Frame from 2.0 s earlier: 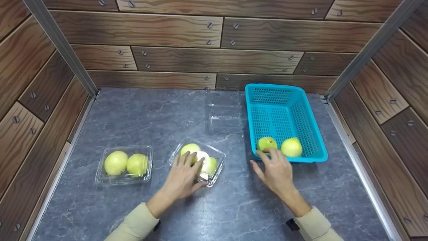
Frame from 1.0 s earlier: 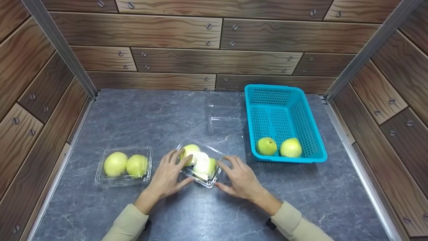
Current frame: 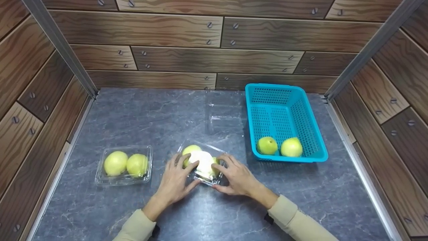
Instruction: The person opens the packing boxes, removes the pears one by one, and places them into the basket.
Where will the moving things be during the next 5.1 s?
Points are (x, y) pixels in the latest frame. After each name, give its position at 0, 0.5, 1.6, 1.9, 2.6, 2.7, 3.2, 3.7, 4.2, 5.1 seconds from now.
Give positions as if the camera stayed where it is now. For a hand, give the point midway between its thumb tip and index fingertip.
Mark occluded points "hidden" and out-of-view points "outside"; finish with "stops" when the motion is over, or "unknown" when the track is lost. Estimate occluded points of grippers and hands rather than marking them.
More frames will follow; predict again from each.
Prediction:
left hand: (207, 172) (209, 173) (209, 172) (199, 168) (183, 168) (183, 170) (194, 179) (204, 182) (211, 182) (221, 182)
right hand: (218, 178) (222, 176) (228, 175) (229, 175) (233, 178) (233, 179) (233, 180) (233, 182) stops

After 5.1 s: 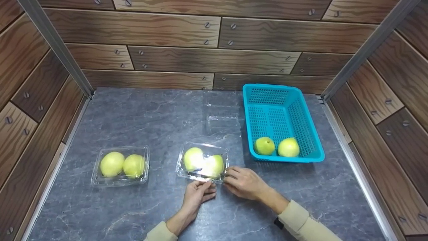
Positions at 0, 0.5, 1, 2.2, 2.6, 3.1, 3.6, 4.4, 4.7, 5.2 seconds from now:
yellow-green pear: (193, 159) (193, 159) (193, 159) (195, 159) (195, 158) (201, 154) stops
left hand: (218, 183) (218, 183) (218, 183) (213, 186) (211, 187) (206, 180) stops
right hand: (229, 184) (229, 183) (229, 181) (234, 176) (234, 174) (232, 180) (231, 181) (229, 182) stops

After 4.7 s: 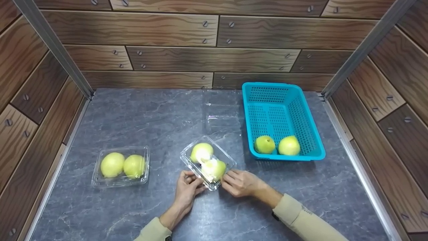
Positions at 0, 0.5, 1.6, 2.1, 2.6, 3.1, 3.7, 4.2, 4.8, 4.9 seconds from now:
yellow-green pear: (202, 153) (203, 154) (199, 153) (198, 157) (195, 157) (194, 157) (194, 157) (193, 157) (191, 162) (191, 163)
left hand: (206, 178) (206, 179) (202, 181) (204, 184) (198, 181) (187, 170) (185, 161) (186, 162) (186, 170) (186, 172)
right hand: (230, 182) (230, 183) (236, 172) (236, 168) (238, 162) (240, 158) (239, 155) (237, 152) (235, 146) (234, 146)

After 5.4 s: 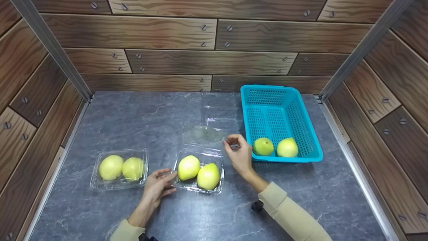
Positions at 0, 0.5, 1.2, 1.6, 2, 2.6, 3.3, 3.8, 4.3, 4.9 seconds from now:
clear plastic clamshell box: (201, 159) (200, 157) (199, 161) (200, 164) (199, 166) (199, 168) stops
yellow-green pear: (208, 177) (208, 177) (210, 181) (210, 185) stops
yellow-green pear: (189, 167) (188, 168) (188, 174) (189, 179) (188, 180) stops
left hand: (182, 173) (183, 169) (184, 176) (185, 181) stops
right hand: (231, 143) (230, 139) (228, 139) (228, 141) (227, 144) (226, 147) (226, 148) (223, 150) (223, 160) (217, 178)

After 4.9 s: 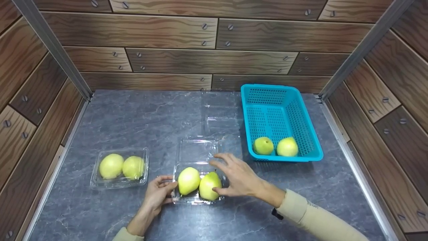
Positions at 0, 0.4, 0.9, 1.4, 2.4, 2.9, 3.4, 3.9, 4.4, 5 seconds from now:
yellow-green pear: (210, 187) (210, 188) (209, 188) (209, 188) (206, 188) (208, 186) (211, 184) (218, 173) (235, 156) (255, 131)
right hand: (217, 177) (213, 186) (212, 190) (210, 192) (207, 190) (209, 189) (213, 187) (221, 179) (236, 161) (256, 135)

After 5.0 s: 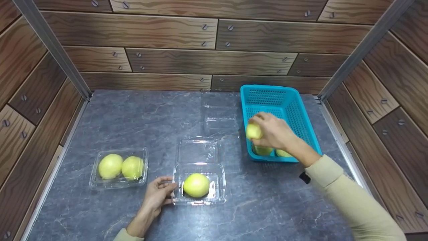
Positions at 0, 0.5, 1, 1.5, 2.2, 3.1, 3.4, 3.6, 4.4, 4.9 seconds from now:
yellow-green pear: (254, 131) (267, 121) (274, 124) (274, 126) (277, 130) (271, 122) (265, 122) stops
right hand: (255, 136) (268, 125) (274, 126) (275, 127) (278, 130) (271, 122) (263, 122) (260, 124) (233, 148) (220, 165)

